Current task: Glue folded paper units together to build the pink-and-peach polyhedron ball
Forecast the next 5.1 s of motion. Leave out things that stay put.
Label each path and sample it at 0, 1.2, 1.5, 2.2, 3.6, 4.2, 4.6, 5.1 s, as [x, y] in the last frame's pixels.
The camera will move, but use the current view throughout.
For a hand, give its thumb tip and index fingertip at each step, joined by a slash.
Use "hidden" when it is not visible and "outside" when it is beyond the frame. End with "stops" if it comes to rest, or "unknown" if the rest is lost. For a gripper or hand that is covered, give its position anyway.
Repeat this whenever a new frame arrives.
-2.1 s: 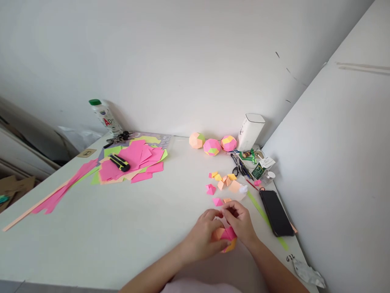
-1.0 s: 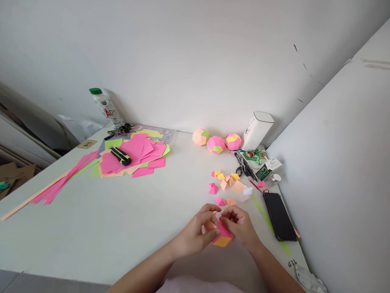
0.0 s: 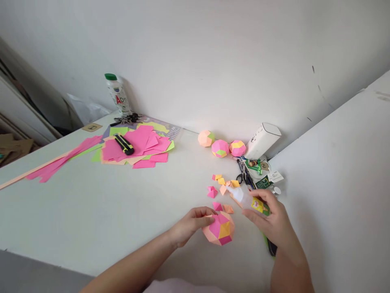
unfinished pink-and-peach paper ball: [219, 228] [220, 238] [221, 239] [225, 243] [225, 246] stops
small glue bottle with yellow-green label: [251, 202] [241, 223] [240, 224] [243, 222] [241, 218] [236, 211] [234, 209] [232, 209]
left hand: [216, 218]/[212, 224] [217, 230]/[214, 232] [217, 231]/[214, 233] [220, 236]/[220, 237] [220, 239]/[219, 239] [219, 241]/[219, 241] [218, 242]/[218, 242] [218, 239]/[216, 240]
right hand: [245, 207]/[249, 196] [231, 228]/[234, 211] [231, 228]/[236, 212] [231, 225]/[237, 207] [232, 219]/[237, 205] [231, 201]/[232, 197] [229, 197]/[229, 198] [228, 195]/[230, 201]

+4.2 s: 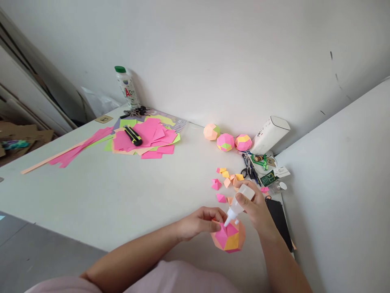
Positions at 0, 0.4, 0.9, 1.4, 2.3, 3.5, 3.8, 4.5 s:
unfinished pink-and-peach paper ball: [229, 236] [229, 237] [229, 235] [229, 233] [224, 220] [221, 237] [217, 249] [217, 248]
small glue bottle with yellow-green label: [241, 202] [238, 200] [237, 201] [237, 200] [250, 203] [250, 208] stops
left hand: [222, 229]/[223, 230] [222, 230]/[222, 231] [222, 228]/[220, 228] [222, 227]/[220, 228] [215, 217]/[213, 218] [215, 231]/[215, 229] [218, 240]/[214, 235] [219, 235]/[215, 242]
right hand: [235, 192]/[237, 189] [234, 188]/[234, 189] [233, 186]/[234, 193] [234, 185]/[237, 193] [243, 207]/[248, 198] [232, 226]/[227, 219] [228, 234]/[227, 230] [224, 243]/[226, 237]

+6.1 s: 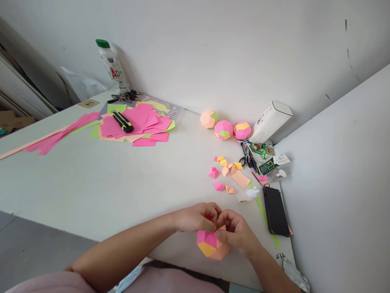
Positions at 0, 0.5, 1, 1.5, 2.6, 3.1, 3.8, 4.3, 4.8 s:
unfinished pink-and-peach paper ball: [213, 242] [220, 231] [222, 230] [221, 232] [221, 231] [220, 232] [220, 235] [219, 238] [220, 241]
left hand: [211, 231]/[208, 228] [220, 206]/[218, 215] [217, 220]/[215, 220] [222, 223]/[217, 225] [217, 219]/[216, 219] [215, 218]/[215, 219] [215, 219]/[216, 220] [213, 222]/[214, 226] [215, 226]/[215, 228]
right hand: [216, 234]/[219, 228] [228, 223]/[234, 221] [227, 224]/[229, 220] [223, 223]/[218, 219] [224, 224]/[223, 216] [224, 222]/[223, 217] [224, 222]/[226, 224] [223, 223]/[223, 222] [222, 225]/[221, 223]

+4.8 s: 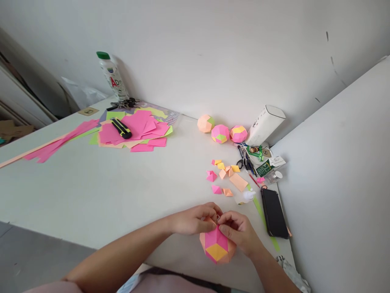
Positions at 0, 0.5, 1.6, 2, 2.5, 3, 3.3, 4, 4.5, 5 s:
unfinished pink-and-peach paper ball: [218, 243] [218, 244] [220, 215] [219, 213] [218, 217] [222, 216] [222, 215] [216, 207] [214, 204] [214, 199]
left hand: [212, 228]/[213, 231] [215, 231]/[214, 233] [218, 197]/[224, 199] [217, 199]/[220, 195] [218, 202]/[220, 194] [222, 247]/[224, 192] [221, 241]/[223, 192] [221, 228]/[218, 186] [211, 197]/[216, 188] [206, 183]/[220, 189]
right hand: [220, 227]/[219, 226] [218, 229]/[218, 228] [230, 216]/[231, 211] [229, 217]/[233, 216] [226, 223]/[233, 219] [229, 217]/[234, 218] [232, 213]/[233, 214] [243, 216]/[228, 197] [245, 216]/[232, 212] [235, 208]/[229, 202]

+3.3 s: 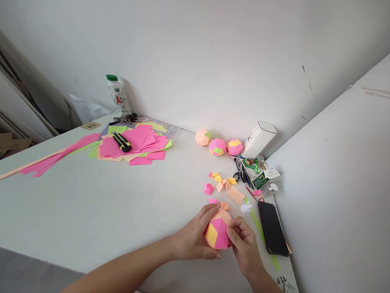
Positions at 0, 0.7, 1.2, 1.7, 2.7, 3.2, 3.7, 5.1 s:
unfinished pink-and-peach paper ball: [218, 230] [212, 221] [210, 218] [210, 213] [214, 233] [209, 218] [197, 198] [210, 220]
pink folded paper unit: [213, 201] [213, 201] [213, 201] [213, 201] [213, 201] [213, 201] [213, 201] [221, 216]
left hand: [218, 259]/[220, 205] [218, 244]/[215, 199] [207, 211]/[212, 201] [203, 196]/[217, 202] [212, 210]/[225, 224] [203, 197]/[220, 208] [190, 183]/[204, 188] [205, 204]/[209, 201]
right hand: [228, 228]/[229, 228] [239, 230]/[224, 210] [241, 230]/[228, 226] [231, 222]/[226, 216] [225, 224]/[221, 214] [227, 224]/[220, 210] [218, 214]/[217, 201] [228, 223]/[222, 218]

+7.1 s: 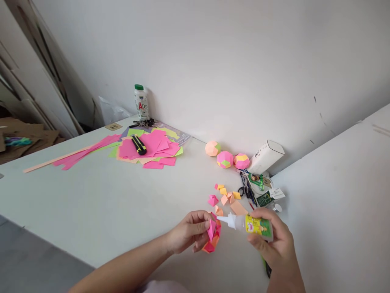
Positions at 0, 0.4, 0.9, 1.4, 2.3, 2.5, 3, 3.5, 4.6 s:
small glue bottle with yellow-green label: [250, 225] [243, 226] [243, 225] [242, 223] [246, 231] [245, 230] [246, 234] stops
pink folded paper unit: [211, 230] [211, 234] [212, 235] [212, 234] [214, 245] [214, 245] [215, 248] stops
left hand: [211, 221]/[210, 229] [212, 224]/[212, 231] [213, 227]/[216, 232] [213, 226]/[215, 231] [215, 237]/[214, 240] [215, 237]/[214, 240] [216, 240]/[214, 243] [217, 242]/[217, 245] [218, 243]/[216, 246]
right hand: [250, 234]/[252, 218] [240, 228]/[245, 220] [239, 227]/[244, 218] [240, 224]/[243, 215] [242, 236]/[246, 224] [240, 232]/[246, 223] [242, 236]/[246, 225] [242, 237]/[244, 225] [239, 235]/[241, 225]

